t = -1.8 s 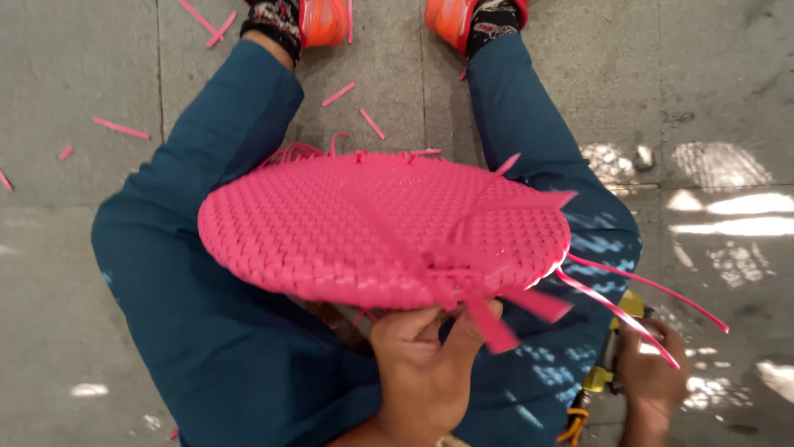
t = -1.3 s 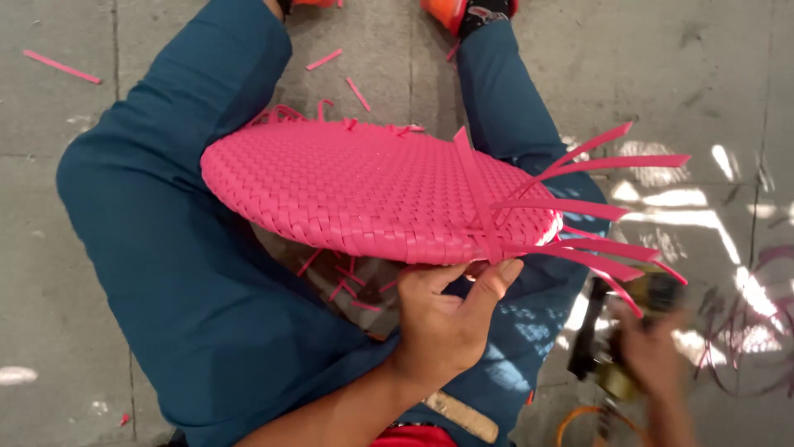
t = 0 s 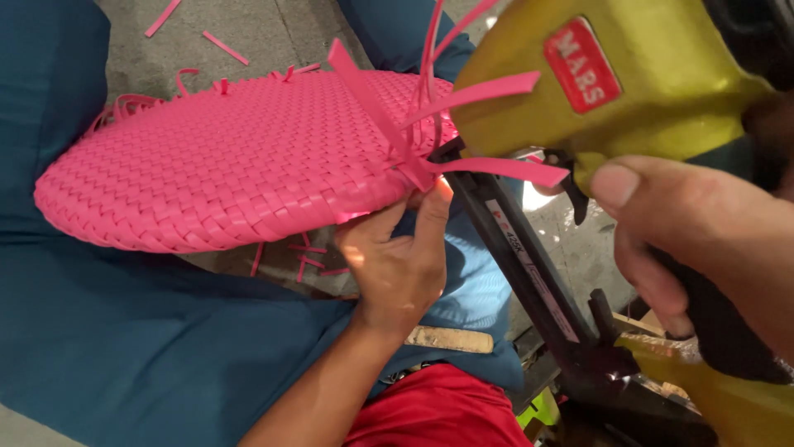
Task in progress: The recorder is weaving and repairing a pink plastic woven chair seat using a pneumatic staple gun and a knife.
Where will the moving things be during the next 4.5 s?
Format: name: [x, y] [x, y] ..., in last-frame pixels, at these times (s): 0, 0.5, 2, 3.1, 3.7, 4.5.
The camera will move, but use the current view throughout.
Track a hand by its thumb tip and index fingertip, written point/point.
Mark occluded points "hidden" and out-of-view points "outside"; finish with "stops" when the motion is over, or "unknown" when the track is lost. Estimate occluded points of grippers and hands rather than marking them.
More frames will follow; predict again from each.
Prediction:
pink woven chair seat: [248, 161] [285, 152] [412, 61] [395, 90] [377, 109] [343, 125]
yellow pneumatic staple gun: [633, 192] hidden [555, 204] stops
wooden-handled knife: [447, 338] [447, 338] [441, 211] hidden hidden hidden
left hand: [443, 183]/[435, 185] [452, 240]/[431, 245] [449, 159]/[434, 71] [444, 187]/[433, 183] [443, 189]/[429, 130] [428, 208]/[426, 169]

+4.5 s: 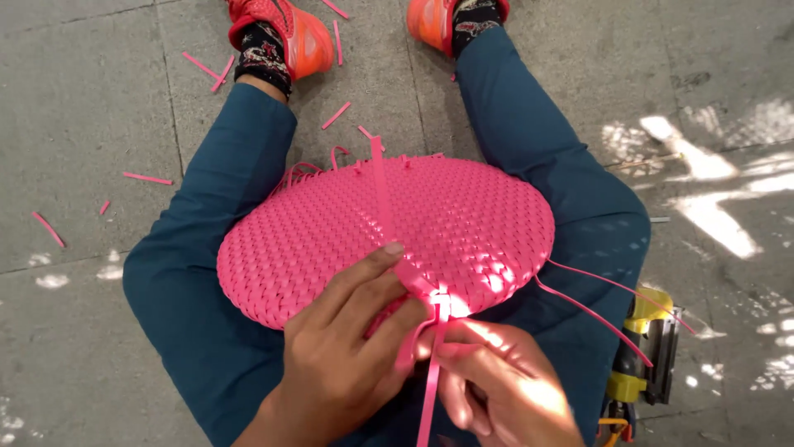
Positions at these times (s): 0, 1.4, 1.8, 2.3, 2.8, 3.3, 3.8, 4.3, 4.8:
pink woven chair seat: [386, 242] [398, 253] [416, 240] [382, 256] [378, 242] [381, 246] [366, 255] [379, 247] [377, 249]
left hand: [425, 329]/[414, 304] [433, 341]/[447, 303] [444, 347]/[446, 332] [454, 370]/[442, 379] [443, 373]/[424, 378] [411, 337]/[398, 309] [464, 413]/[447, 359] [456, 401]/[437, 350] [465, 401]/[443, 348]
right hand: [452, 345]/[437, 366] [437, 324]/[428, 276] [473, 344]/[472, 325] [431, 323]/[438, 283] [489, 387]/[494, 359] [482, 348]/[482, 365] [485, 339]/[498, 330] [491, 298]/[530, 300] [480, 326]/[504, 319]

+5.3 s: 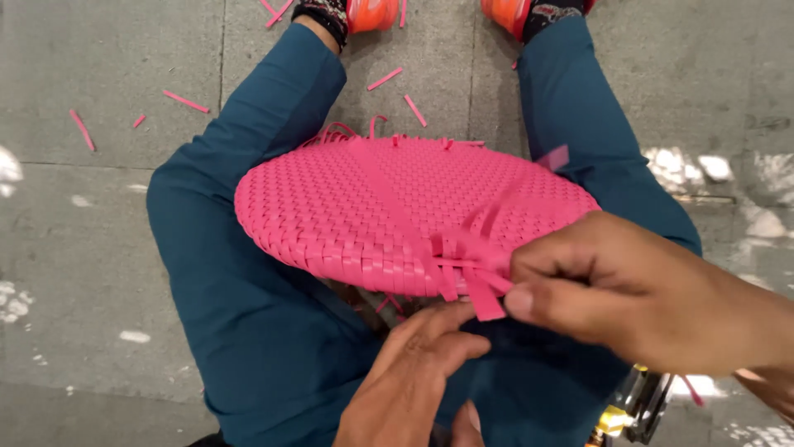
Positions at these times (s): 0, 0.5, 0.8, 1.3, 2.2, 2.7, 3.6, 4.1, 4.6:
pink woven chair seat: [416, 217] [408, 216] [415, 214] [439, 208] [429, 222] [416, 226] [425, 223] [444, 222] [457, 225]
left hand: [463, 404]/[476, 346] [468, 403]/[484, 342] [478, 403]/[476, 331] [526, 406]/[484, 309] [504, 408]/[510, 355] [491, 355]/[505, 349] [494, 385]/[490, 363] [497, 325]/[494, 317] [517, 318]/[518, 308]
right hand: [529, 309]/[578, 314] [522, 296]/[578, 302] [522, 287]/[552, 298] [536, 282]/[567, 296] [533, 344]/[550, 347] [504, 363]/[516, 385] [515, 341]/[499, 339] [547, 322]/[531, 344] [537, 331]/[530, 363]

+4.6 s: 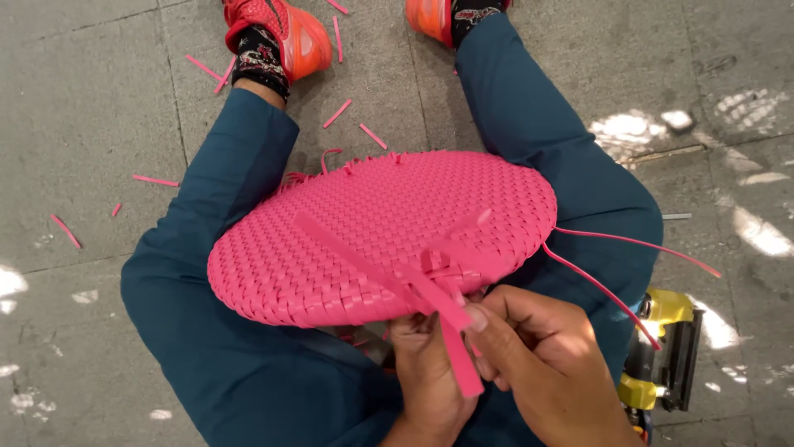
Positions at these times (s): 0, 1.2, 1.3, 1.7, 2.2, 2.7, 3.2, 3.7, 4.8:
pink woven chair seat: [382, 238] [353, 242] [348, 253] [330, 262] [323, 260] [314, 260] [315, 257] [337, 269] [438, 238]
yellow pneumatic staple gun: [661, 351] [678, 338] [686, 346] outside [700, 374] [555, 399] [501, 420] outside [704, 360]
left hand: [460, 311]/[459, 301] [448, 309]/[439, 282] [457, 313]/[447, 294] [447, 319]/[426, 297] [448, 332]/[437, 308] [449, 331]/[436, 313] [451, 331]/[439, 313] [443, 351]/[438, 332] [492, 340]/[447, 343]
right hand: [475, 320]/[477, 352] [664, 336]/[702, 312] [672, 327]/[704, 309] outside outside [577, 327]/outside [535, 341]/[543, 347] outside [523, 440]/[513, 423]

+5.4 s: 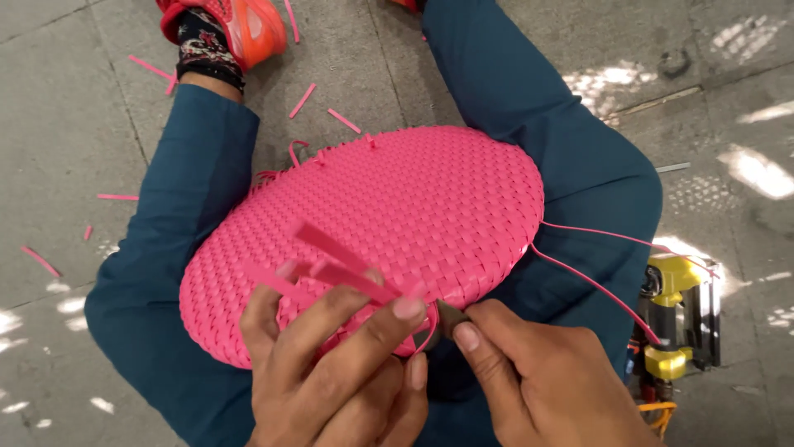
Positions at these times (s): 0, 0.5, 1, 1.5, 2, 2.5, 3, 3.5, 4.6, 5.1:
pink woven chair seat: [362, 243] [348, 239] [314, 252] [362, 239] [372, 250] [370, 257] [376, 277] [333, 270] [339, 263] [351, 245]
wooden-handled knife: [454, 323] [463, 298] [480, 386] outside stops
left hand: [413, 344]/[384, 379] [366, 360]/[344, 383] [397, 317]/[371, 270] [409, 388]/[436, 349] [402, 319]/[429, 297] [407, 318]/[420, 298] [410, 354]/[430, 341] [398, 379]/[352, 317] [406, 333]/[379, 342] [374, 412]/[312, 419]
right hand: [469, 337]/[448, 311] [476, 334]/[467, 294] outside/[470, 434] [448, 343]/[438, 375] [431, 298]/[426, 280] [414, 305]/[411, 277] [447, 344]/[426, 319] [446, 327]/[447, 349] [440, 334]/[447, 365] [450, 377]/[465, 391]

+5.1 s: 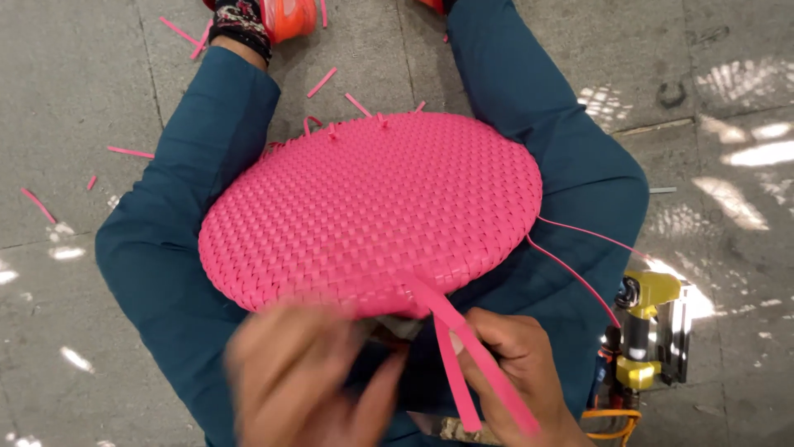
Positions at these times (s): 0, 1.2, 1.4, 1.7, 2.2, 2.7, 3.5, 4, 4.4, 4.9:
pink woven chair seat: [370, 215] [312, 215] [317, 225] [315, 223] [310, 224] [312, 228] [298, 286] [409, 262] [445, 252] [436, 240]
yellow pneumatic staple gun: [650, 330] [647, 303] [699, 335] outside [738, 333] [719, 295] [688, 312] [671, 370] stops
wooden-handled knife: [469, 430] [469, 430] [469, 430] [469, 430] [469, 430] [469, 430] [469, 430] outside [532, 380] [516, 325]
left hand: [391, 348]/[338, 343] [425, 266]/[444, 260] [435, 268]/[450, 265] [446, 265]/[460, 272] [456, 273]/[473, 273] [462, 281]/[469, 298] [416, 407]/[441, 364] [517, 364]/[488, 278] [494, 339]/[499, 257] [474, 328]/[483, 252]
right hand: [450, 344]/[460, 360] [618, 306]/[667, 280] [685, 309]/[727, 295] outside outside [747, 211]/[764, 250] [685, 324]/[711, 281] outside/[545, 433] [516, 415]/[511, 389] [509, 334]/[508, 333]

